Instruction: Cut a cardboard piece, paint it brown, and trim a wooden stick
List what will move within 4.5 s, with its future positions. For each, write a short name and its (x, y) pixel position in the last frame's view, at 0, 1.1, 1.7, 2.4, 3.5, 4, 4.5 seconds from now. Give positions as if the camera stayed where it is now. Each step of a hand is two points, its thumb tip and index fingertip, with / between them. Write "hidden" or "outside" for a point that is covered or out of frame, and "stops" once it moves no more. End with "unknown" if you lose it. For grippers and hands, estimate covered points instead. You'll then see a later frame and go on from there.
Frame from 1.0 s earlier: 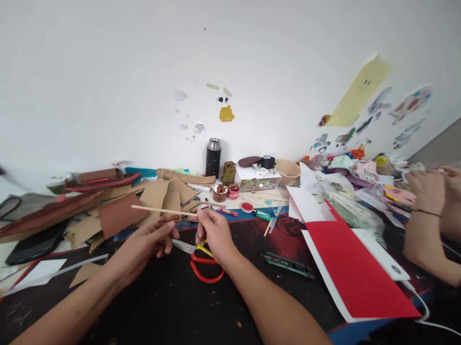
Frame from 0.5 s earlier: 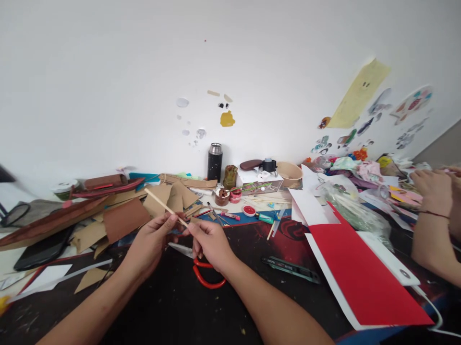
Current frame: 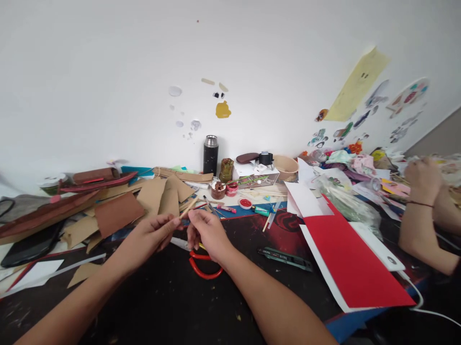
thin wooden stick: (181, 216) (167, 208) (166, 209) (181, 234) (191, 221) (191, 223) (188, 225)
left hand: (185, 218)/(177, 237) (168, 206)/(171, 206) (170, 208)/(172, 215) (190, 225)/(186, 236) unknown
right hand: (190, 209)/(182, 220) (186, 213)/(184, 220) (177, 222)/(177, 233) (189, 211)/(185, 222) stops

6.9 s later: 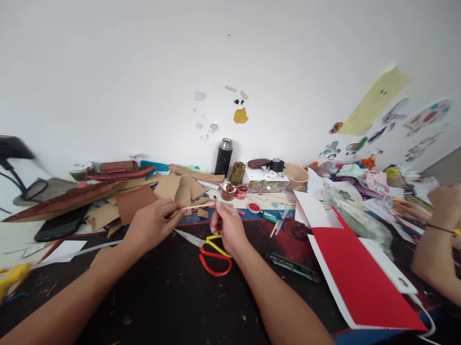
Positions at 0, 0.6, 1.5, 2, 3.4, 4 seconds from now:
thin wooden stick: (184, 209) (187, 214) (188, 217) (190, 222) (188, 213) (188, 218)
left hand: (185, 210)/(181, 216) (191, 214)/(187, 221) (188, 216)/(190, 215) (190, 220)/(185, 224) (185, 215)/(181, 224) (186, 221)/(185, 225)
right hand: (216, 200)/(208, 206) (213, 202)/(208, 208) (210, 204)/(210, 214) (203, 209)/(202, 219) (207, 207)/(204, 212) (208, 207)/(206, 213)

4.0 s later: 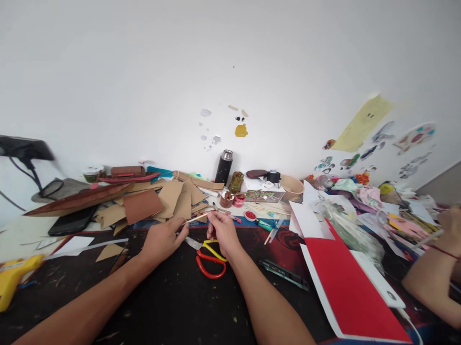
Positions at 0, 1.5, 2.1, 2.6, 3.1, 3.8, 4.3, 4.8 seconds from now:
thin wooden stick: (188, 221) (188, 220) (176, 206) (173, 208) (176, 208) (173, 206) (172, 205) (167, 203)
scissors with red and yellow handles: (202, 250) (202, 250) (201, 253) (201, 262) (209, 251) (205, 210) (206, 214) (195, 224)
left hand: (186, 224)/(184, 229) (185, 222)/(185, 229) (176, 205)/(180, 216) (176, 209)/(173, 217) (179, 209)/(179, 220) (175, 205)/(176, 217) (174, 207)/(173, 217) (169, 204)/(168, 215)
right hand: (207, 212)/(205, 217) (208, 221)/(206, 223) (205, 264)/(202, 249) (205, 270)/(202, 263) (216, 245)/(210, 259) (209, 200)/(199, 208) (215, 204)/(194, 210) (191, 219)/(182, 225)

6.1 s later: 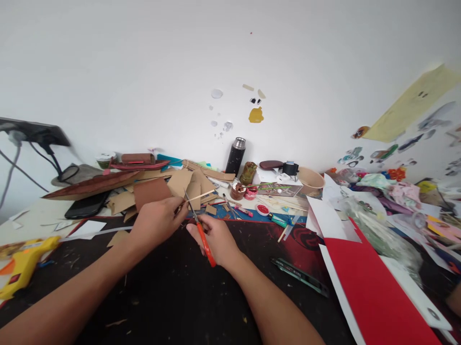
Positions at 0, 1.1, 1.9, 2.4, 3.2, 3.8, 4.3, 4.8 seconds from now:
right hand: (184, 229)/(187, 229) (199, 232)/(192, 224) stops

